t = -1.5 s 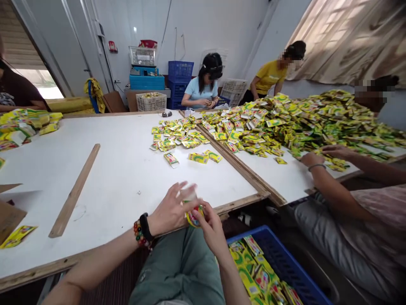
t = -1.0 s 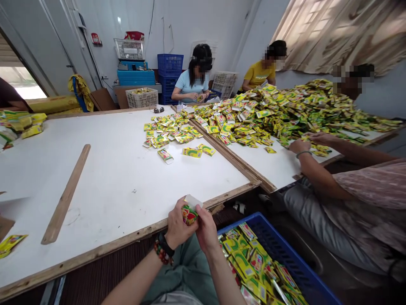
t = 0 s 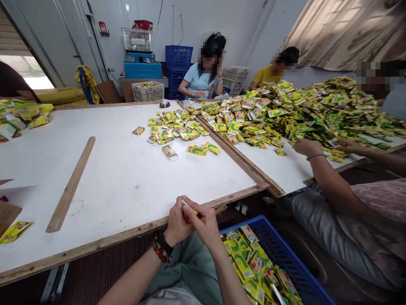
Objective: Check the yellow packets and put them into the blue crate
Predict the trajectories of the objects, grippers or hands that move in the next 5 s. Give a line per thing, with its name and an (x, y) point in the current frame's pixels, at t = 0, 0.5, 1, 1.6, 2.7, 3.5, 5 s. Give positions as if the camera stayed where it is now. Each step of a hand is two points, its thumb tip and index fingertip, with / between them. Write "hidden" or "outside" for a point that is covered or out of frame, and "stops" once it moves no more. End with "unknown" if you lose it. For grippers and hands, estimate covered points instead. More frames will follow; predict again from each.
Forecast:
yellow packet: (188, 210) (216, 241) (215, 213) (205, 204) (188, 217) (206, 214) (204, 217)
yellow packet: hidden (221, 181) (221, 181) (197, 194) (186, 215) (197, 220) (200, 220)
left hand: (195, 215)/(189, 205) (211, 247)/(216, 215) (216, 217)/(216, 192) (207, 205)/(202, 182) (197, 223)/(187, 204) (205, 231)/(199, 203) (212, 239)/(194, 199)
right hand: (185, 208)/(182, 198) (224, 233)/(223, 221) (226, 213)/(222, 204) (199, 208)/(198, 192) (190, 208)/(184, 198) (199, 217)/(214, 193) (213, 210)/(214, 199)

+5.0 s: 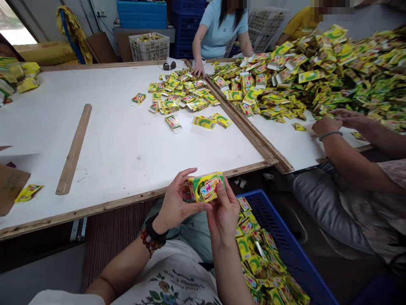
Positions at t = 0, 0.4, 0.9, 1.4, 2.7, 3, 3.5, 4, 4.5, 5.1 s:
wooden stick: (74, 148) (74, 148) (74, 148) (85, 136) (132, 89) (134, 87) (136, 86) (135, 88) (141, 98) (128, 112)
pile of yellow packets: (181, 93) (181, 93) (181, 93) (181, 93) hidden hidden (192, 115) (187, 119) (180, 129) (173, 141)
left hand: (214, 208)/(197, 170) (180, 181)/(177, 166) (143, 148)/(140, 135) (90, 134)/(91, 135) (133, 103)/(134, 94) (133, 100)/(133, 93) (133, 100)/(134, 89) (134, 100)/(134, 92) (134, 109)/(140, 103) (129, 117)/(131, 111)
right hand: (217, 181)/(219, 171) (233, 192)/(233, 194) (194, 158)/(191, 154) (199, 153)/(196, 147) unknown

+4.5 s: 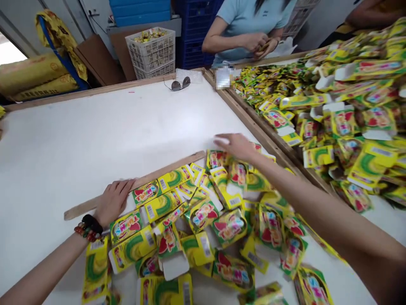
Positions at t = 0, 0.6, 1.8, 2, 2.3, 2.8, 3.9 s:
wooden stick: (134, 184) (105, 246) (91, 198) (97, 237) outside outside outside
pile of yellow packets: (206, 220) (196, 249) (207, 232) (201, 267) hidden hidden hidden
left hand: (125, 194)/(135, 179) (112, 233)/(117, 213) (92, 196)/(100, 184) (98, 233)/(107, 215) outside/(51, 292) unknown
right hand: (214, 145)/(215, 141) (243, 186)/(242, 167) unknown

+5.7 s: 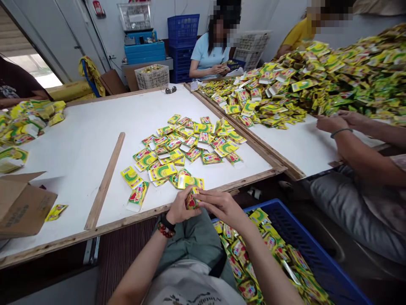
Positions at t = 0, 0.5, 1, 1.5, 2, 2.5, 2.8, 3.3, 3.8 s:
yellow packet: (192, 199) (187, 197) (225, 218) hidden hidden hidden hidden hidden hidden
yellow packet: (162, 171) (162, 171) (162, 171) (168, 179) (187, 197) (189, 199) (189, 197) (234, 219) hidden
yellow packet: (138, 195) (138, 195) (138, 195) (138, 195) (138, 195) (138, 195) (138, 195) (143, 189) (175, 189)
left hand: (202, 211)/(201, 190) (196, 205)/(196, 190) (193, 193)/(185, 175) (176, 184)/(171, 172) (193, 199)/(182, 187) (196, 201)/(187, 189) (195, 201)/(186, 188) (159, 190)/(149, 182) (166, 194)/(167, 177)
right hand: (200, 204)/(190, 197) (191, 204)/(184, 192) (222, 204)/(218, 199) (178, 188)/(169, 176) (192, 191)/(184, 188) (186, 192)/(181, 185) (186, 190)/(181, 185) (226, 203)/(223, 198) (173, 192)/(170, 180)

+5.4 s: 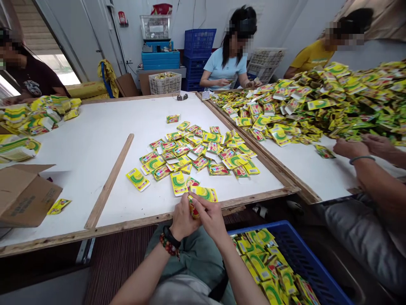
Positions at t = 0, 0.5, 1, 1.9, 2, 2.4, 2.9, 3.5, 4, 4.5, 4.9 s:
yellow packet: (193, 207) (264, 252) hidden hidden hidden hidden hidden hidden hidden hidden hidden
yellow packet: (138, 180) (138, 182) (168, 204) (190, 208) (188, 210) (185, 207) hidden hidden hidden hidden hidden
yellow packet: (179, 184) (179, 184) (179, 184) (179, 184) (179, 184) (179, 184) (176, 182) (183, 202) (185, 211) (185, 210) (221, 238)
left hand: (201, 213)/(191, 193) (134, 187)/(146, 176) (175, 208)/(176, 200) (200, 210)/(187, 198) (199, 211)/(188, 195) (194, 207)/(187, 199) (176, 200)/(185, 187) (191, 206)/(176, 188) (191, 215)/(181, 200) (194, 212)/(186, 203) (200, 217)/(196, 199)
right hand: (191, 201)/(186, 192) (260, 232)/(254, 226) unknown

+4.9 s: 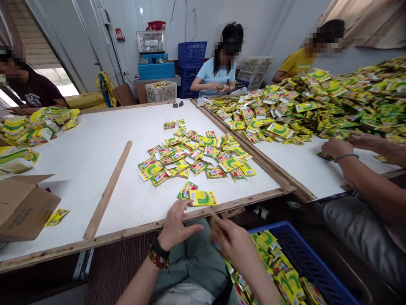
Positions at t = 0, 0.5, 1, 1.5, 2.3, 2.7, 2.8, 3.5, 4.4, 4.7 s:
yellow packet: (202, 198) (201, 202) (189, 206) (193, 211) (198, 215) (195, 214) (196, 214) hidden hidden hidden
yellow packet: (187, 191) (187, 191) (187, 191) (187, 191) (187, 191) (187, 191) (187, 191) (191, 187) (189, 194) (194, 206)
left hand: (199, 220)/(195, 202) (193, 204)/(202, 199) (196, 212)/(183, 191) (199, 217)/(190, 197) (202, 219)/(197, 204) (200, 217)/(193, 203) (203, 218)/(193, 201) (198, 196)/(188, 181) (189, 200)/(182, 187) (197, 212)/(188, 193)
right hand: (215, 226)/(207, 214) (215, 214)/(213, 195) (195, 201)/(191, 187) (190, 204)/(186, 196) (195, 207)/(191, 198) (191, 208)/(186, 200) (193, 204)/(189, 198) (246, 241)/(243, 237) (198, 192)/(196, 184) (196, 195)/(191, 187)

